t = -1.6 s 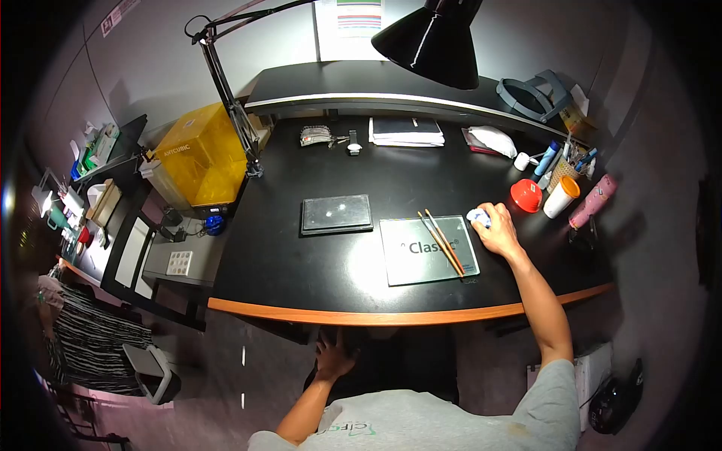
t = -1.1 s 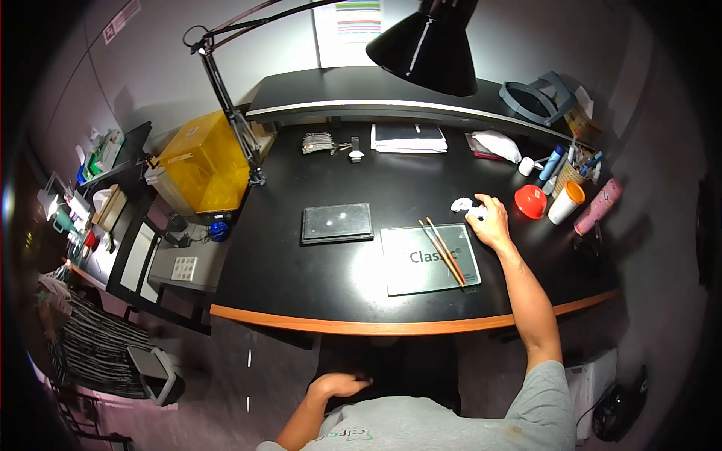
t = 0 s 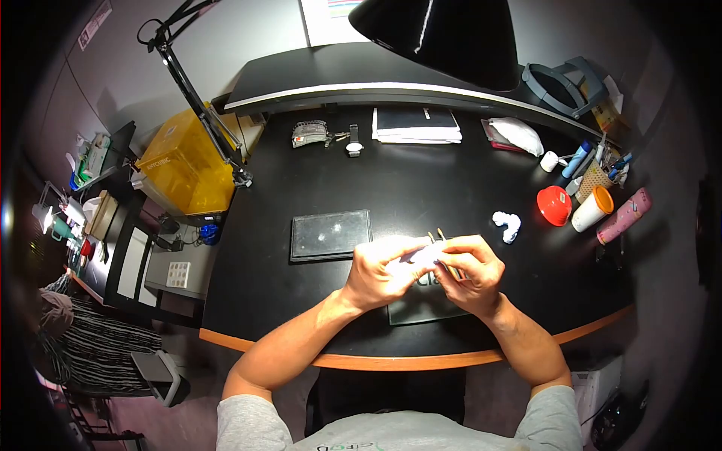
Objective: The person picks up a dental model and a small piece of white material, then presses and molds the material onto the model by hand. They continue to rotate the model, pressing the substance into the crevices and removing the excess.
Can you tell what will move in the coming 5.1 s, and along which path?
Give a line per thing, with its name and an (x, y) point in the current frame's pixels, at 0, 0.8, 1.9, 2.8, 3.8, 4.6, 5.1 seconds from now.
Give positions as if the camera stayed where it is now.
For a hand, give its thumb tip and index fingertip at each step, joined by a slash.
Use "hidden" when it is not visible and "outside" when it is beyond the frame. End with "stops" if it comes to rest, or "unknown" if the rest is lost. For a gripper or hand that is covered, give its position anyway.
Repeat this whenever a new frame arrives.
left hand: (430, 263)/(428, 238) (432, 269)/(428, 245) (425, 267)/(425, 244) (425, 268)/(429, 244) (428, 269)/(427, 250) (418, 273)/(415, 259) (418, 263)/(418, 258)

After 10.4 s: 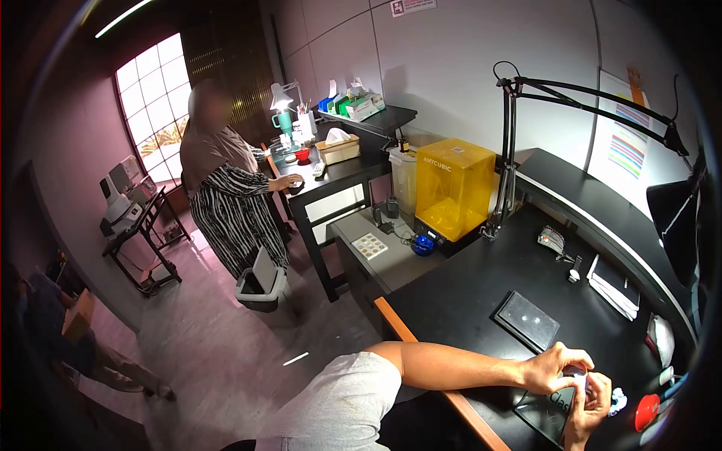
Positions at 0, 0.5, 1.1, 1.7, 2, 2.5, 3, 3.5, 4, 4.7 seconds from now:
left hand: (577, 383)/(588, 368) (576, 379)/(590, 361) (573, 381)/(587, 367) (574, 387)/(577, 381) (577, 382)/(583, 370) (571, 387)/(579, 375) (572, 386)/(578, 376) (576, 381)/(588, 368) (577, 383)/(588, 370) (576, 380)/(583, 352)

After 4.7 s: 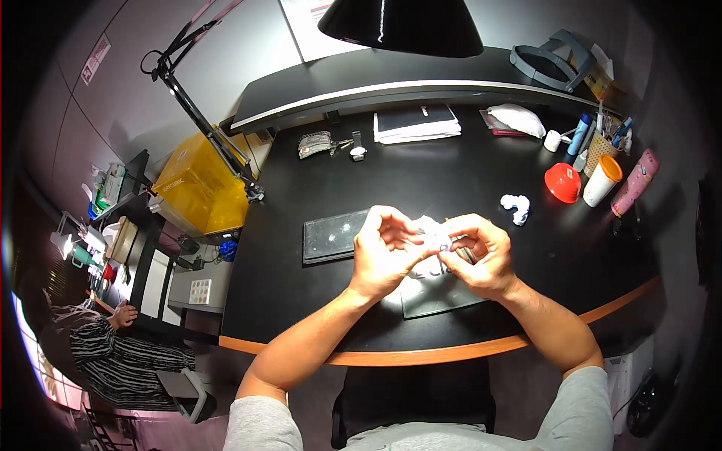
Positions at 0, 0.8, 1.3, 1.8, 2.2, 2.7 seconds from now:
left hand: (431, 248)/(411, 219) (434, 251)/(430, 234) (437, 251)/(434, 239) (430, 254)/(422, 244) (434, 252)/(432, 243) (431, 252)/(430, 241)
right hand: (443, 255)/(445, 236) (437, 263)/(441, 220) (440, 265)/(446, 224) (442, 263)/(444, 222) (437, 266)/(444, 228) (431, 266)/(438, 228)

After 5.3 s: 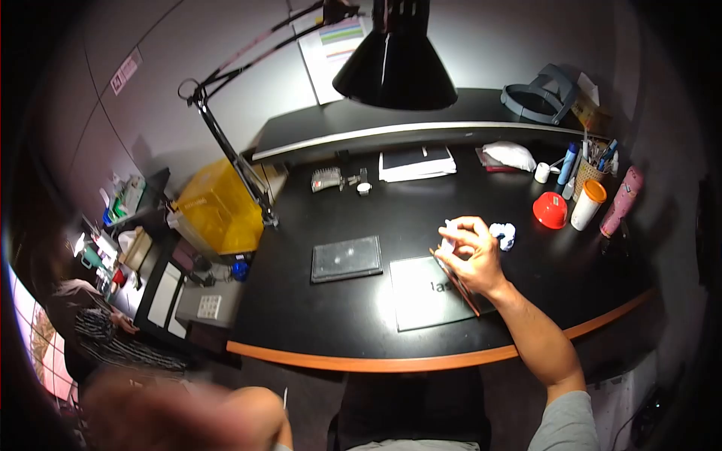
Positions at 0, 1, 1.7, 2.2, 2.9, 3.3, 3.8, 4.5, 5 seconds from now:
white dental arch model: (449, 239) (430, 265) (432, 263) (431, 264) (427, 266) (430, 265) (430, 266) (417, 264) (414, 267)
left hand: outside (425, 270)/(425, 264) (424, 270)/(426, 262) (423, 270)/(426, 263) (422, 269)/(423, 264) (422, 271)/(425, 264) (423, 271)/(425, 265) (421, 272)/(415, 255) (422, 273)/(418, 250)
right hand: (439, 253)/(441, 232) (424, 280)/(427, 246) (424, 279)/(429, 243) (422, 278)/(428, 245) (421, 281)/(427, 245) (422, 282)/(427, 247) (422, 283)/(428, 246) (425, 275)/(428, 247) (428, 272)/(426, 254)

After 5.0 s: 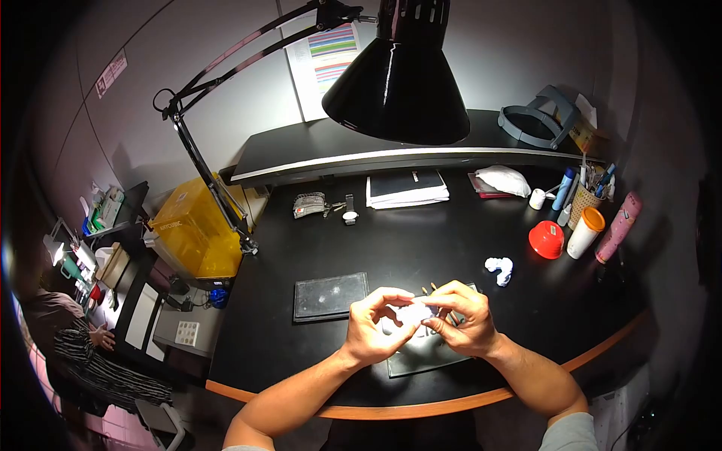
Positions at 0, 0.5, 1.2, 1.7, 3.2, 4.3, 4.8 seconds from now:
white dental arch model: (408, 316) (415, 311) (394, 281) (417, 304) stops
left hand: (417, 321)/(412, 297) (419, 318)/(416, 298) (396, 293)/(388, 275) (416, 317)/(413, 295) stops
right hand: (423, 320)/(422, 302) (424, 317)/(421, 300) (453, 284)/(450, 280) (430, 307)/(422, 292) (428, 310)/(422, 296) stops

